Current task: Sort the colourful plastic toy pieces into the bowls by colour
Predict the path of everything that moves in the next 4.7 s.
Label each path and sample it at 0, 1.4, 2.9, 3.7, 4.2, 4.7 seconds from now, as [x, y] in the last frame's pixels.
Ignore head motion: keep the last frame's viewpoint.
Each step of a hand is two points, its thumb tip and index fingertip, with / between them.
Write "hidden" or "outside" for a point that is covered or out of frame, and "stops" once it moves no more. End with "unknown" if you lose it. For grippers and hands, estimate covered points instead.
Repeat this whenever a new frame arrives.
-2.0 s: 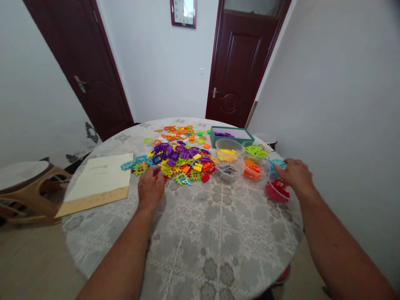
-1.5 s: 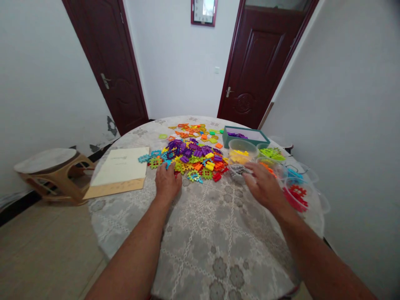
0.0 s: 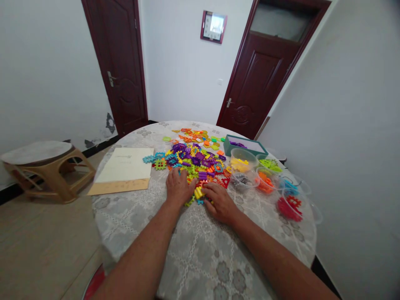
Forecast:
yellow ridged block: hidden [220, 202] [228, 183] [219, 185] [237, 177] [254, 157]
yellow ridged block: [199, 193] [202, 196] [211, 187] [214, 188] [233, 181] [252, 158]
left hand: [193, 179]/[188, 174] [196, 182]/[201, 181] [211, 190]/[210, 184] [218, 193]/[214, 182] [210, 183]/[207, 178] [191, 175]/[191, 172]
right hand: [206, 202]/[201, 192] [224, 207]/[223, 204] [228, 188]/[223, 178] [221, 194]/[216, 181] [236, 185]/[232, 174] [256, 159]/[255, 151]

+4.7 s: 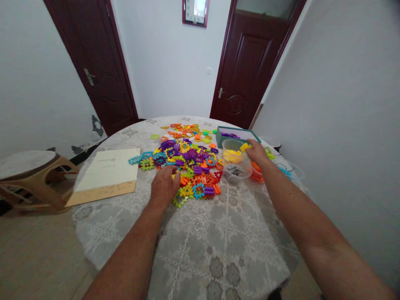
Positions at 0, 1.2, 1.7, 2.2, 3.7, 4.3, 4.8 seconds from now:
purple ridged block: [209, 190] [215, 185] [219, 195] [238, 146] hidden hidden hidden
light blue square frame piece: [199, 192] [199, 192] [196, 185] [196, 181] [199, 179] stops
left hand: [179, 173]/[179, 171] [198, 199]/[200, 186] [197, 191]/[200, 178] [196, 188]/[199, 173] [195, 181]/[195, 180] stops
right hand: [248, 149]/[246, 141] [215, 192]/[210, 183] [222, 201]/[213, 196] [236, 150]/[235, 140] [238, 141]/[235, 140] [231, 148]/[231, 146] [237, 130]/[236, 128]

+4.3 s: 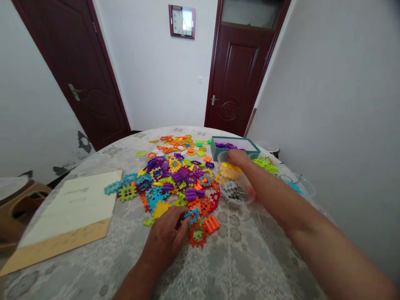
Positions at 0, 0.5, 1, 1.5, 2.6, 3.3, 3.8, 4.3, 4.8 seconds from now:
light blue square frame piece: [193, 216] [192, 215] [194, 221] [287, 177] hidden hidden hidden hidden hidden
orange ridged block: [212, 224] [212, 224] [212, 224] [212, 224] [215, 222] [222, 217] [219, 208] [256, 185] [261, 187]
left hand: [188, 220]/[190, 215] [187, 217]/[188, 213] [191, 218]/[192, 212] [176, 207]/[176, 200] [195, 229]/[195, 217] [183, 221]/[181, 209] [180, 218]/[178, 207] [179, 218]/[177, 208] [177, 218]/[177, 211]
right hand: [228, 161]/[229, 159] [234, 142]/[232, 138] [201, 218]/[194, 212] [288, 180]/[280, 175] [218, 230]/[214, 221] [223, 224]/[218, 211] [221, 220]/[218, 202] [256, 195]/[256, 177] [267, 190]/[263, 177]

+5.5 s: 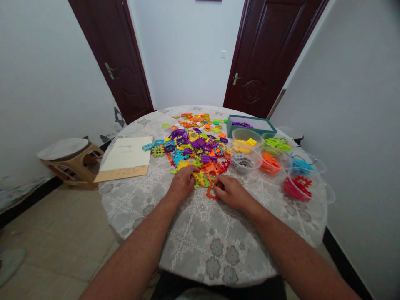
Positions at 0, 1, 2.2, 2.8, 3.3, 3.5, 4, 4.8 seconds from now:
orange gear ring: [213, 192] [215, 173] [214, 169] [212, 168] [196, 167] [193, 168] [192, 169] [199, 173]
orange toothed flat piece: hidden hidden hidden [218, 168] [208, 168] [213, 171] [220, 172] [214, 173]
left hand: [191, 177]/[199, 173] [195, 178]/[200, 173] [202, 176]/[206, 169] [201, 170]/[198, 164] [195, 167]/[192, 164] [194, 166]/[192, 164] [195, 168]/[192, 165] [200, 178]/[199, 167]
right hand: [217, 189]/[217, 189] [226, 181]/[223, 180] [218, 173]/[218, 169] [225, 173]/[220, 166] [218, 177]/[213, 170] [218, 178]/[217, 176] [226, 169]/[226, 178] [221, 174]/[219, 175]

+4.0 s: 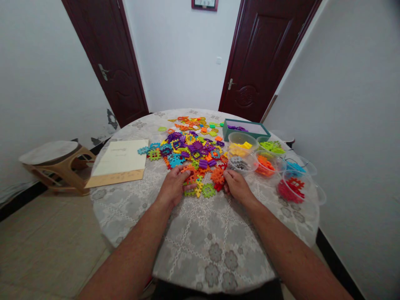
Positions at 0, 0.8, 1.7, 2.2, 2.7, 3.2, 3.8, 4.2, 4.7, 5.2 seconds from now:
orange gear ring: [190, 173] [196, 177] [208, 180] [304, 174] [296, 186] [296, 186] [296, 186] hidden hidden hidden
orange toothed flat piece: [217, 176] [212, 177] [212, 180] [308, 174] [299, 187] hidden hidden hidden hidden hidden
orange square toothed piece: hidden hidden hidden [216, 178] [216, 178] [216, 178] [216, 178] [219, 184] [240, 182] [318, 189]
left hand: [193, 171]/[190, 168] [198, 182]/[197, 170] [212, 184]/[210, 171] [212, 185]/[209, 177] [204, 176]/[201, 172] [202, 176]/[200, 172] [195, 174]/[195, 173] [199, 179]/[201, 177] [201, 182]/[203, 181] [195, 176]/[196, 173]
right hand: [224, 172]/[223, 181] [218, 178]/[216, 179] [210, 184]/[210, 177] [306, 176]/[306, 171] [318, 187]/[319, 183] [316, 192]/[304, 184] [223, 189]/[216, 174] [222, 186]/[219, 188] [243, 184]/[239, 178] [325, 189]/[311, 183]

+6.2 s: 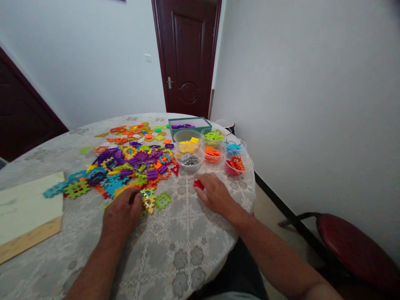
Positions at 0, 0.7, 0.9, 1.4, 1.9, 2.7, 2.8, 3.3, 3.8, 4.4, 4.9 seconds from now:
red ridged block: [199, 184] [244, 169] stops
lime green gear piece: [163, 201] [163, 201] [163, 201] [165, 201] [169, 180] [155, 197] [152, 201] [130, 192] [131, 190] [135, 197] [132, 194]
lime green square piece: hidden [138, 213] [140, 211] [145, 207] [150, 203] [142, 200] [143, 202] [122, 201] [124, 199] [129, 203] [122, 198]
yellow triangle piece: [148, 200] [148, 200] [148, 200] [148, 200] [148, 200] [148, 200] [150, 200] [159, 202] [155, 199] [186, 139] [175, 152]
left hand: [139, 196]/[140, 193] [121, 199]/[126, 194] [133, 208]/[139, 197] [147, 213]/[148, 205] [155, 205]/[156, 191] [144, 198]/[141, 189] [143, 196]/[143, 190] [122, 197]/[116, 186] [123, 194]/[118, 186] [127, 196]/[126, 188] [125, 201]/[119, 186]
right hand: [197, 188]/[193, 180] [202, 180]/[197, 175] [171, 205]/[162, 196] [169, 206]/[165, 195] [172, 183]/[174, 187] [166, 199]/[149, 191] [164, 204]/[145, 195] [165, 203]/[160, 196] [162, 201]/[156, 195] [191, 141]/[191, 141] [162, 179]/[159, 179]

